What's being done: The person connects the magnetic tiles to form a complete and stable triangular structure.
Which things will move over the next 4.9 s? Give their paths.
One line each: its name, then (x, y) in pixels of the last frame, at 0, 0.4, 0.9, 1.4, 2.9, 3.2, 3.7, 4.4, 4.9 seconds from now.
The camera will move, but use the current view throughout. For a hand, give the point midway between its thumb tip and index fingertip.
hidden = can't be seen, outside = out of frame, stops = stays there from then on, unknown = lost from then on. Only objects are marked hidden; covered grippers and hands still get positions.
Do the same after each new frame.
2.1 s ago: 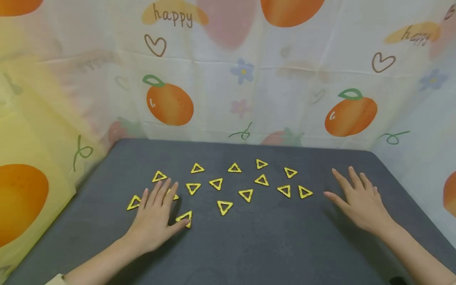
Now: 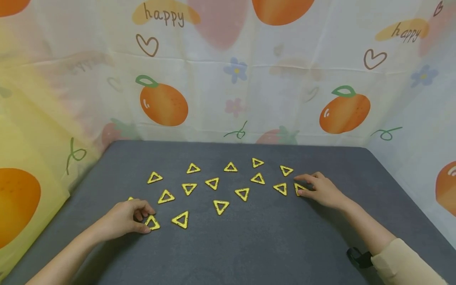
yellow and red triangular magnetic tile: (152, 223) (152, 223) (151, 223) (180, 211) (250, 231) stops
yellow and red triangular magnetic tile: (300, 189) (300, 189) (300, 189) (300, 189) (300, 189) (300, 189) (301, 189) (305, 188) (285, 200)
left hand: (150, 224) (150, 224) (151, 222) (180, 205) (247, 223) (243, 227) stops
right hand: (290, 185) (291, 187) (291, 188) (291, 187) (290, 187) (290, 187) (291, 187) (295, 188) (274, 196)

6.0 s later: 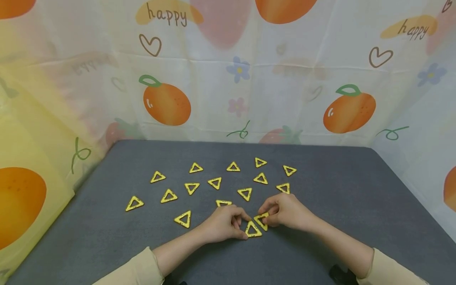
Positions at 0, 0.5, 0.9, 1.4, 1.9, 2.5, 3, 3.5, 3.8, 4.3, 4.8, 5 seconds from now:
yellow and red triangular magnetic tile: (134, 203) (134, 203) (134, 203) (134, 203) (134, 203) (134, 203) (134, 203) (136, 202) (135, 202) (135, 201) (147, 192) (154, 190)
left hand: (246, 230) (246, 229) (246, 229) (245, 228) (241, 226) (172, 180) (132, 197) (132, 199) (133, 199) (132, 201) (144, 190) (151, 189)
right hand: (256, 217) (255, 220) (252, 224) (249, 229) stops

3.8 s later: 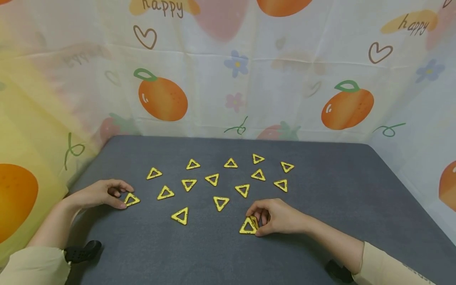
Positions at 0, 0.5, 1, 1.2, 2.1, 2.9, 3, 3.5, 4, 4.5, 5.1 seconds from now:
yellow and red triangular magnetic tile: (131, 199) (131, 199) (143, 190) (150, 188) (212, 206) (242, 219) (242, 219) (243, 220) stops
left hand: (128, 197) (128, 198) (140, 187) (148, 186) (210, 204) (240, 219) (240, 220) (240, 223) stops

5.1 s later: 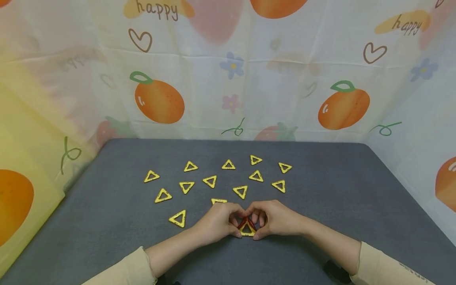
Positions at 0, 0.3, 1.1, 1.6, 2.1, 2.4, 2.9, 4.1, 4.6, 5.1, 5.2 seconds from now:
yellow and red triangular magnetic tile: (151, 177) (151, 177) (151, 177) (151, 177) (151, 177) (152, 176) (150, 177) (173, 175) (212, 199) (236, 219) (243, 227)
left hand: (240, 226) (235, 219) (164, 166) (144, 170) (148, 172) (149, 172) (148, 175) (174, 176) (211, 199) (232, 218) (237, 224)

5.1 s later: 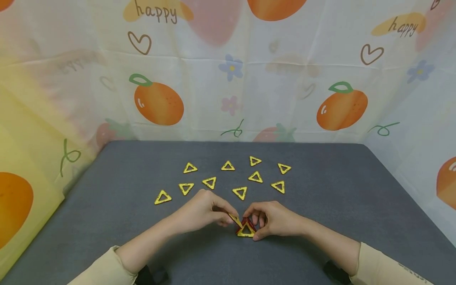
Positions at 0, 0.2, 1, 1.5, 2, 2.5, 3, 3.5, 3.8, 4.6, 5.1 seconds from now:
yellow and red triangular magnetic tile: (246, 232) (245, 233) (246, 235) (246, 234) (245, 234) (245, 233) (246, 234) (248, 232) (253, 223) (299, 182) (309, 172)
yellow and red triangular magnetic tile: (251, 226) (251, 226) (252, 226) (252, 226) (250, 225) (250, 225) (250, 226) (252, 224) (257, 217) (302, 177) (311, 167)
yellow and red triangular magnetic tile: (242, 226) (242, 226) hidden hidden (244, 223) (243, 224) (244, 224) (245, 223) (250, 215) (296, 177) (306, 166)
yellow and red triangular magnetic tile: (236, 220) (242, 227) (248, 228) (249, 230) (247, 229) (246, 229) (247, 230) (249, 227) (254, 219) (299, 180) (308, 169)
left hand: (232, 219) (237, 225) (243, 226) (244, 226) (240, 226) (239, 230) (239, 231) (241, 229) (246, 220) (295, 187) (307, 177)
right hand: (243, 229) (243, 229) (244, 228) (245, 228) (246, 230) (247, 231) (247, 231) (249, 230) (254, 222) (298, 181) (306, 171)

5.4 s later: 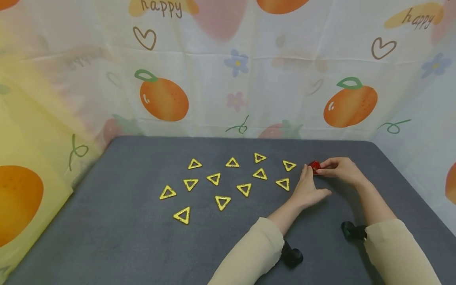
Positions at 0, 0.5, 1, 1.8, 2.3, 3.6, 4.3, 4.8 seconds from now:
left hand: (315, 176) (316, 178) (314, 178) (293, 157) (216, 140) (161, 181) (164, 188) (164, 190)
right hand: (312, 169) (313, 171) (312, 171) (311, 167) (316, 160) (284, 168) (281, 179) (282, 180)

